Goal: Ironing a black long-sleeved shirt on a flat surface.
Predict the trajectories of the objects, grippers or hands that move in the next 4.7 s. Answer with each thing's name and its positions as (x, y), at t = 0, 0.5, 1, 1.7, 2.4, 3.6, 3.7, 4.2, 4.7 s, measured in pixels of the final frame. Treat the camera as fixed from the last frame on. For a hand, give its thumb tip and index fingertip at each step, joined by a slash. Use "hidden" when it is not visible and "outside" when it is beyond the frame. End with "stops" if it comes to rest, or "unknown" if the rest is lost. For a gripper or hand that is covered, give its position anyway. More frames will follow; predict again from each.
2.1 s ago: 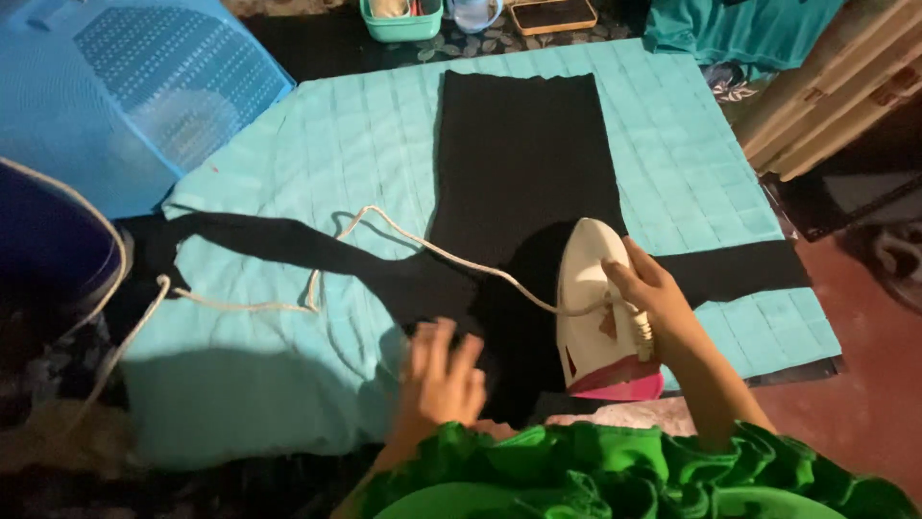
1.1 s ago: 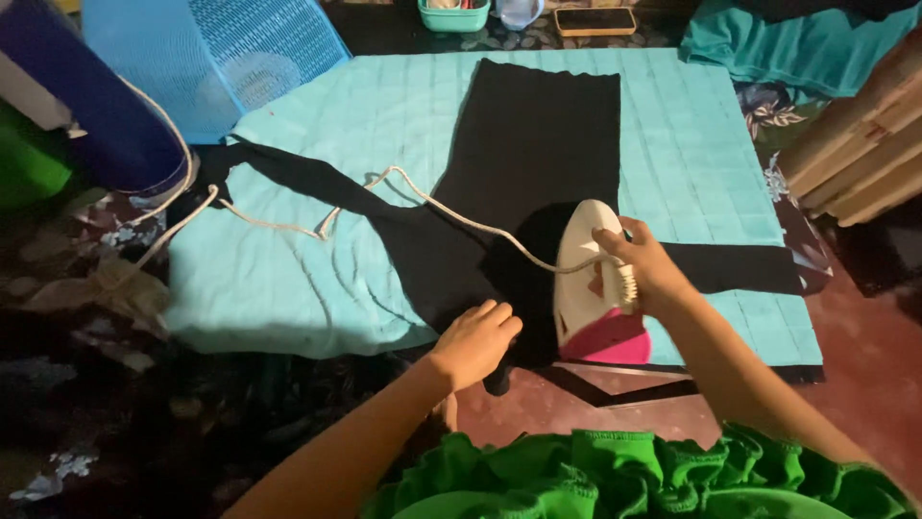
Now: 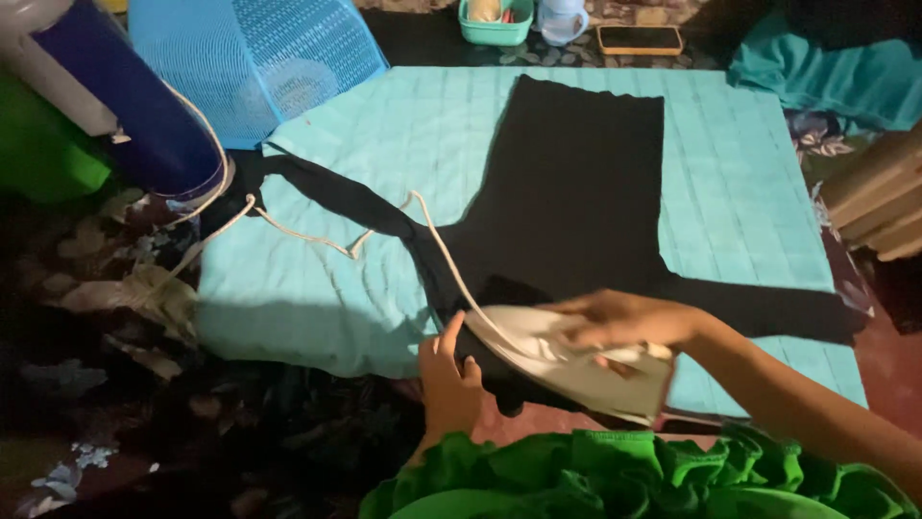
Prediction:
white and pink corded iron: (579, 360) (536, 348) (538, 346) (551, 329) (493, 227) (419, 75) (429, 70) (440, 84) (440, 84)
black long-sleeved shirt: (562, 238) (562, 238) (562, 238) (562, 238) (562, 238) (562, 238) (562, 238) (562, 238) (599, 213)
left hand: (468, 360)/(457, 319) (465, 375)/(427, 336) (467, 377)/(421, 333) (472, 383)/(436, 331) (460, 329)/(450, 319) (470, 175)/(450, 163) (490, 175)/(460, 164) (704, 346)/(682, 309) (799, 212)/(768, 212)
right hand: (569, 342)/(538, 311) (541, 346)/(515, 320) (538, 354)/(508, 323) (548, 325)/(522, 299) (512, 200)/(504, 204) (404, 133)/(411, 106) (410, 136)/(418, 112) (750, 295)/(753, 284) (727, 302)/(700, 295)

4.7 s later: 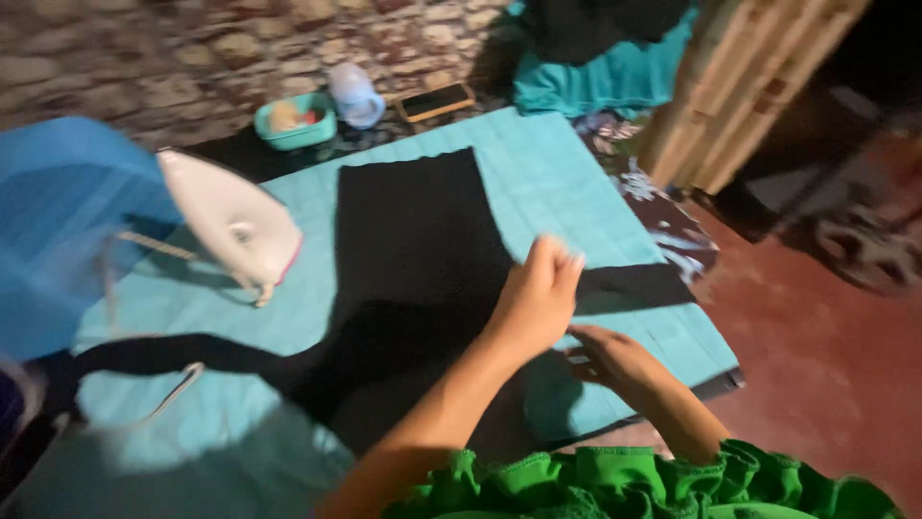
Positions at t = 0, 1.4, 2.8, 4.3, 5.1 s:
black long-sleeved shirt: (421, 310) (527, 233) (444, 291) (435, 300) (436, 300)
left hand: (581, 260)/(560, 265) (422, 325)/(401, 317) (381, 329)/(382, 325) (377, 445)/(374, 445) (197, 399)/(160, 407)
right hand: (584, 332)/(562, 331) (529, 189)/(527, 174) (507, 353)/(518, 368) (645, 365)/(641, 330) (674, 302)/(678, 292)

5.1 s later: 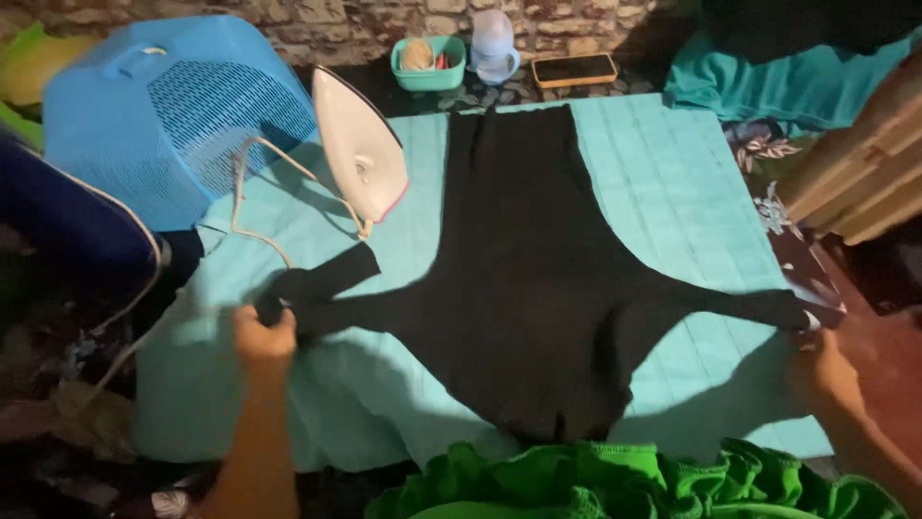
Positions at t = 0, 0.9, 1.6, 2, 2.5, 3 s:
left hand: (279, 310)/(248, 309) (520, 417)/(537, 402) (496, 439)/(511, 417) (485, 471)/(491, 458) (456, 184)/(461, 178) (455, 163)/(455, 154)
right hand: (791, 344)/(798, 333) (634, 383)/(617, 368) (605, 454)/(594, 423) (651, 398)/(649, 396) (603, 215)/(602, 195) (563, 172)/(562, 161)

